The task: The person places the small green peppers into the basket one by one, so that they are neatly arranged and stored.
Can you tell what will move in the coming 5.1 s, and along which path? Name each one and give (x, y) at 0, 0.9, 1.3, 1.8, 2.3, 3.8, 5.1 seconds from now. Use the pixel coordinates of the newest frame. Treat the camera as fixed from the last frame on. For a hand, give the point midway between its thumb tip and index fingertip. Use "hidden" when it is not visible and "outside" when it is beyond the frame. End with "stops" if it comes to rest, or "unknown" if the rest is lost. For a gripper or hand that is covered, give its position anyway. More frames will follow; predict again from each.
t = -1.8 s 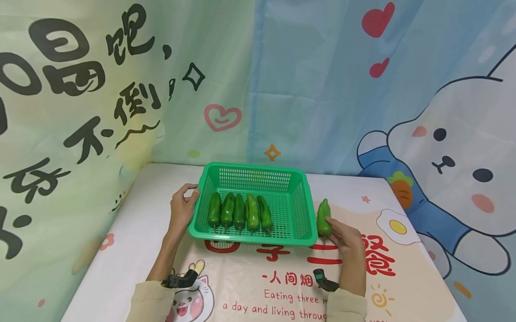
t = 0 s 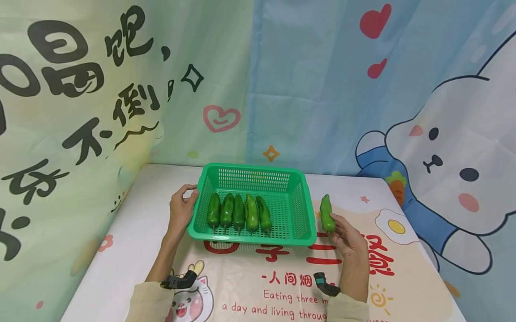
small light green pepper: (327, 214) (325, 212) (324, 211) (321, 211) (320, 211) (303, 203) (289, 197)
right hand: (336, 212) (334, 212) (333, 212) (330, 210) (328, 209) (311, 200) (299, 197)

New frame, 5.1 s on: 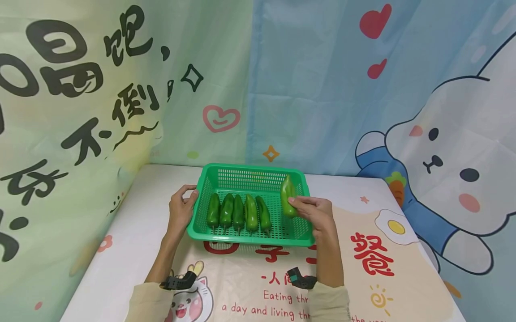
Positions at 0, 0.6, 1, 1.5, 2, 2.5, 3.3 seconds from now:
small light green pepper: (289, 198) (285, 198) (282, 199) (279, 202) (277, 206) (274, 210) hidden
right hand: (298, 198) (295, 198) (291, 200) (288, 203) (285, 205) (282, 212) unknown

